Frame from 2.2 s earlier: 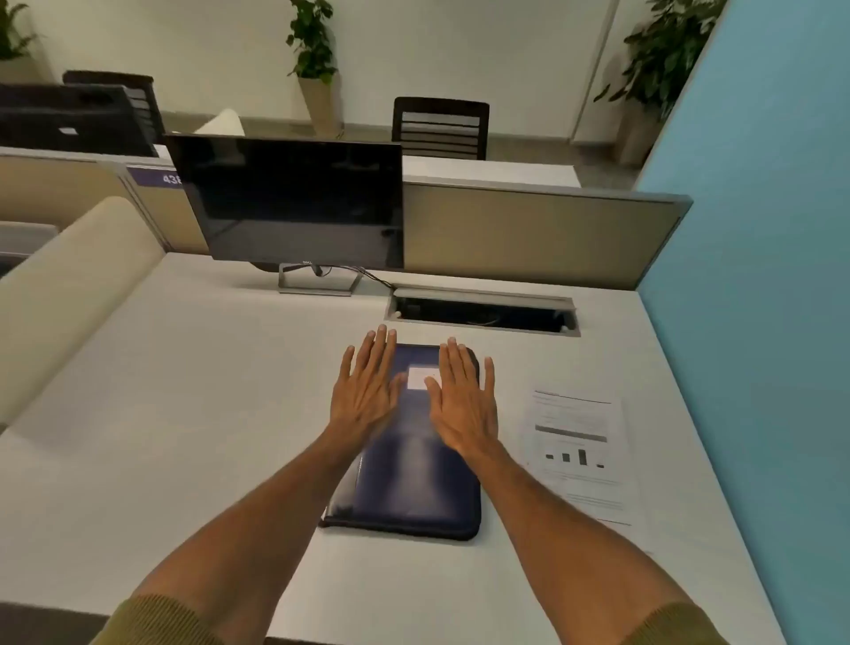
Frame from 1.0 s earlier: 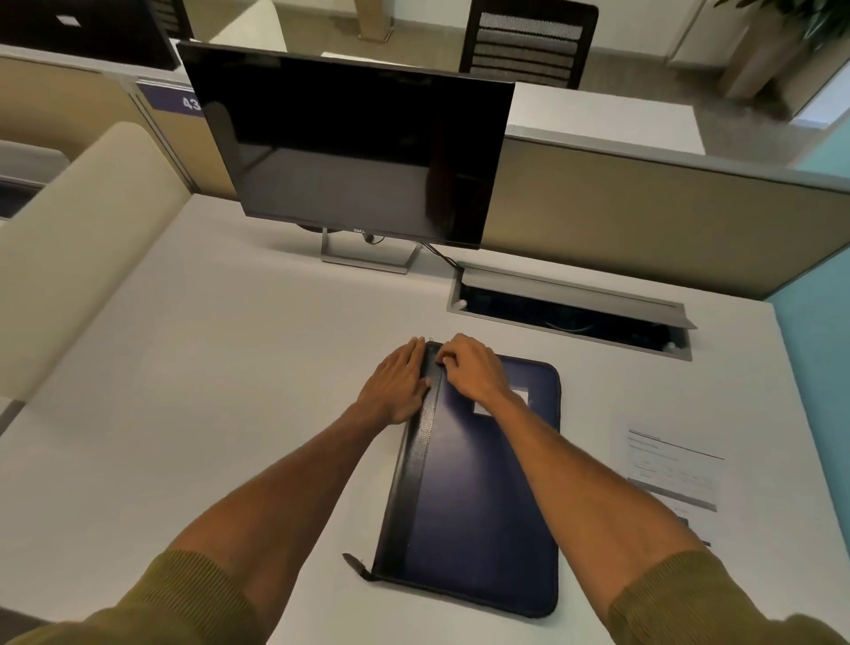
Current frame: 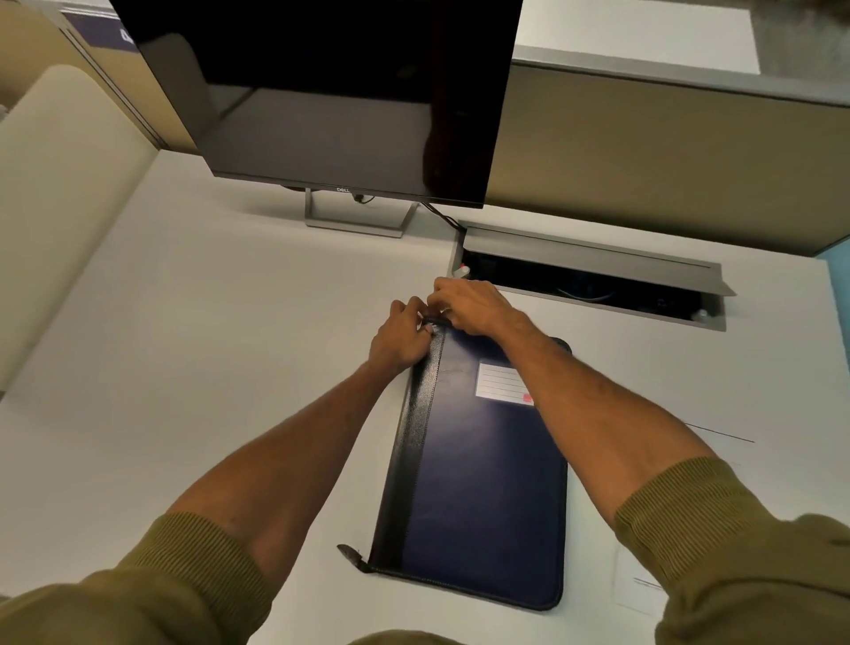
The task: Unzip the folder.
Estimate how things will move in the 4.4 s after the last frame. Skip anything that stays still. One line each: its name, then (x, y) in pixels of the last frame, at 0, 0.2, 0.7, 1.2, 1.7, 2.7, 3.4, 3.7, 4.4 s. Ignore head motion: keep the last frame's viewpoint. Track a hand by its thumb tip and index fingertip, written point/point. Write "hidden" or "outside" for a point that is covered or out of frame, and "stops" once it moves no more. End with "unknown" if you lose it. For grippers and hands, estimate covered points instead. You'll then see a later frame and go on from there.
left hand: (430, 328)/(425, 315) (426, 326)/(427, 317) (438, 329)/(439, 321) (437, 331)/(434, 326) (442, 333)/(438, 324) (544, 343)/(546, 334) (555, 441)/(572, 427) (559, 457)/(576, 432) (558, 467)/(582, 443)
right hand: (444, 313)/(435, 310) (467, 315)/(461, 320) (485, 321)/(478, 325) (519, 328)/(509, 331) (581, 349)/(575, 349) (582, 420)/(576, 420) (582, 463)/(582, 460) (584, 474)/(582, 470) (590, 578)/(584, 573)

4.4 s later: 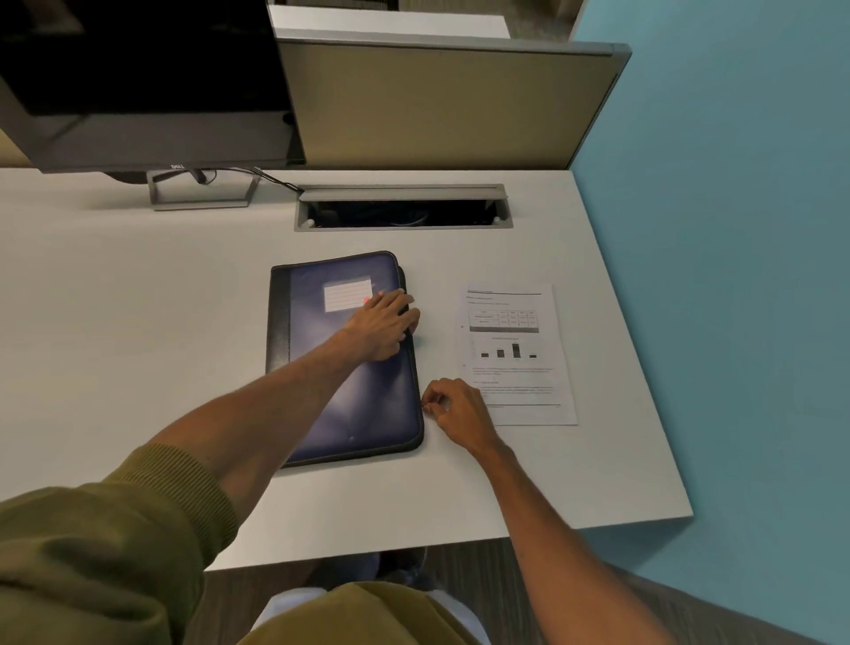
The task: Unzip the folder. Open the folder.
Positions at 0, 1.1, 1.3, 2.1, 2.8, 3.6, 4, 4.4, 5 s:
navy zippered document folder: (341, 354) (339, 355) (338, 356) (334, 354) (333, 354) (334, 350) (335, 352) (326, 341) (282, 368)
left hand: (396, 334)/(412, 313) (395, 439)/(393, 421) (406, 480)/(397, 479) (397, 458)/(389, 459) (332, 466)/(325, 468) (237, 488)/(232, 476) (227, 492)/(221, 481) (263, 488)/(240, 440) (201, 447)/(176, 417)
right hand: (434, 404)/(431, 405) (430, 420)/(430, 444) (424, 419)/(426, 438) (407, 431)/(415, 439) (398, 434)/(408, 441) (399, 430)/(403, 429) (402, 425)/(404, 430) (384, 415)/(379, 424) (176, 415)/(191, 400)

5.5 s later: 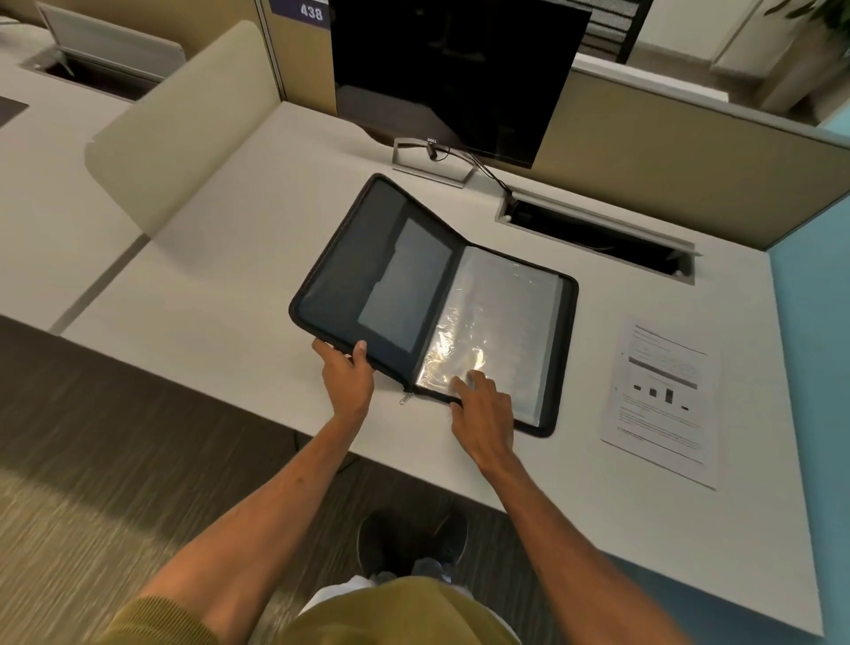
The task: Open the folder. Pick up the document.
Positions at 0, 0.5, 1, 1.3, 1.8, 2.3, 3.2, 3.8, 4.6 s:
printed document with bar chart: (663, 396) (663, 396) (663, 396) (663, 396) (660, 396) (654, 400) (719, 320) (667, 336) (593, 328)
left hand: (362, 344)/(333, 333) (343, 362)/(309, 343) (477, 362)/(452, 323) (574, 392)/(570, 349) (646, 395)/(626, 362) (641, 374)/(618, 360) (692, 315)/(695, 297) (644, 322)/(647, 320) (550, 382)/(535, 332)
right hand: (458, 400)/(457, 375) (460, 395)/(456, 376) (526, 401)/(528, 373) (619, 408)/(624, 383) (721, 417)/(741, 408) (724, 410)/(732, 413) (783, 347)/(787, 338) (732, 354)/(720, 353) (646, 344)/(640, 341)

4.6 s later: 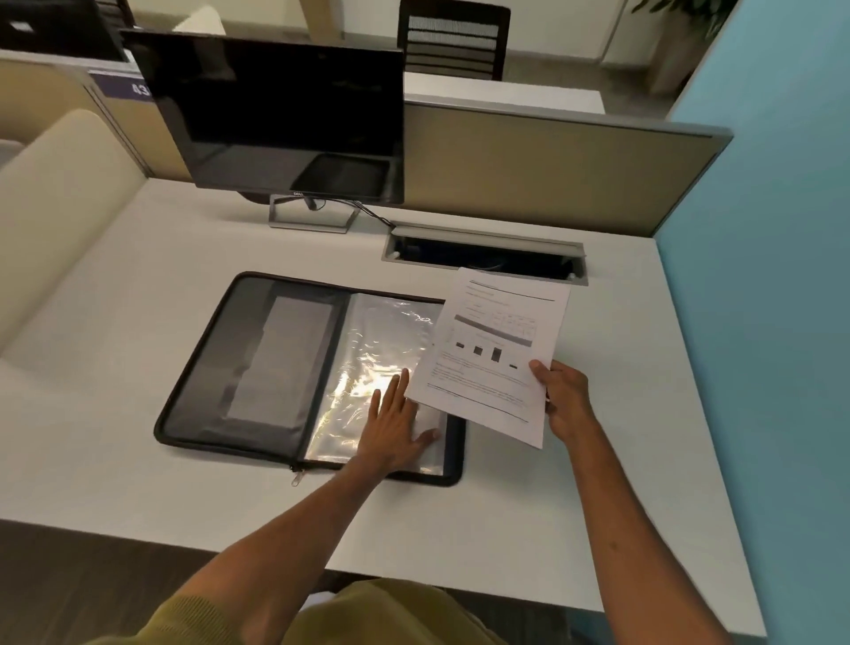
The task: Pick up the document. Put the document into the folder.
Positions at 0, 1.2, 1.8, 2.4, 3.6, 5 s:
printed document with bar chart: (490, 352) (419, 342) (465, 341) (501, 292) (420, 194) (410, 213)
left hand: (443, 427)/(422, 375) (163, 392)/(169, 389) (335, 355)/(341, 334) (388, 317)/(388, 284) (389, 302)/(388, 298) (394, 293)/(398, 295)
right hand: (532, 365)/(528, 362) (451, 351)/(450, 347) (506, 336)/(501, 343) (541, 290)/(537, 304) (458, 200)/(451, 210) (440, 225)/(437, 231)

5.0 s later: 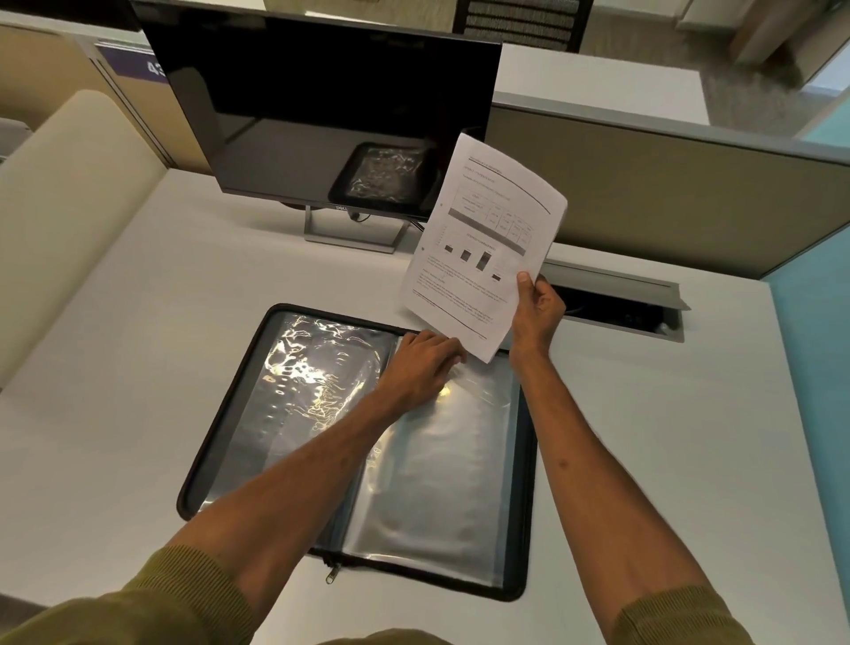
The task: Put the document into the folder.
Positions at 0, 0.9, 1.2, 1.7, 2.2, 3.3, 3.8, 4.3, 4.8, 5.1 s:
printed document with bar chart: (481, 250) (483, 277) (491, 271) (493, 276) (486, 293) (462, 323) (462, 339) (459, 363) (456, 378) (450, 399)
left hand: (456, 354)/(459, 352) (429, 345)/(432, 340) (427, 336)/(431, 334) (428, 341)/(430, 334) (410, 335)/(417, 334) (420, 342)/(417, 331) stops
right hand: (522, 276)/(514, 280) (524, 296)/(522, 294) (528, 295)/(525, 294) (528, 298)/(524, 299) (524, 307)/(525, 301) (501, 324)/(499, 320) (505, 333)/(504, 313) (504, 322)/(504, 311) (504, 302)/(499, 290) (493, 323)/(489, 318)

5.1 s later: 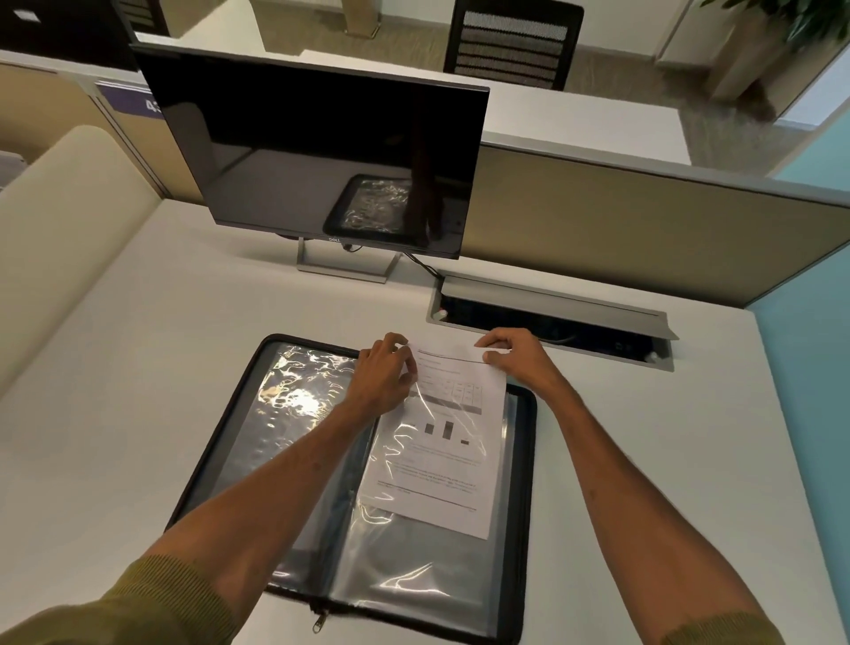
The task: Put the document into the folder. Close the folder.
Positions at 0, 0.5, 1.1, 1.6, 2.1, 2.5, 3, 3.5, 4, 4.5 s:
navy zippered document folder: (352, 476) (353, 474) (355, 472) (356, 471) (356, 474) (355, 482) (351, 483) (340, 505) (360, 560) (446, 538)
printed document with bar chart: (442, 432) (439, 442) (430, 474) (430, 491) (430, 496) (437, 497) stops
left hand: (415, 375)/(411, 364) (415, 375)/(410, 368) (413, 374)/(411, 371) (413, 371)/(412, 369) (409, 383)/(411, 359) (333, 417)/(338, 378) (204, 476)/(193, 438) (185, 459)/(162, 428) (294, 435)/(286, 424) (445, 500)/(449, 446)
right hand: (484, 355)/(481, 349) (478, 360)/(466, 354) (446, 384)/(457, 384) (458, 397)/(448, 391) (461, 391)/(455, 383) (431, 423)/(424, 413) (324, 477)/(322, 451) (312, 494)/(309, 472) (320, 479)/(323, 457) (506, 505)/(506, 496)

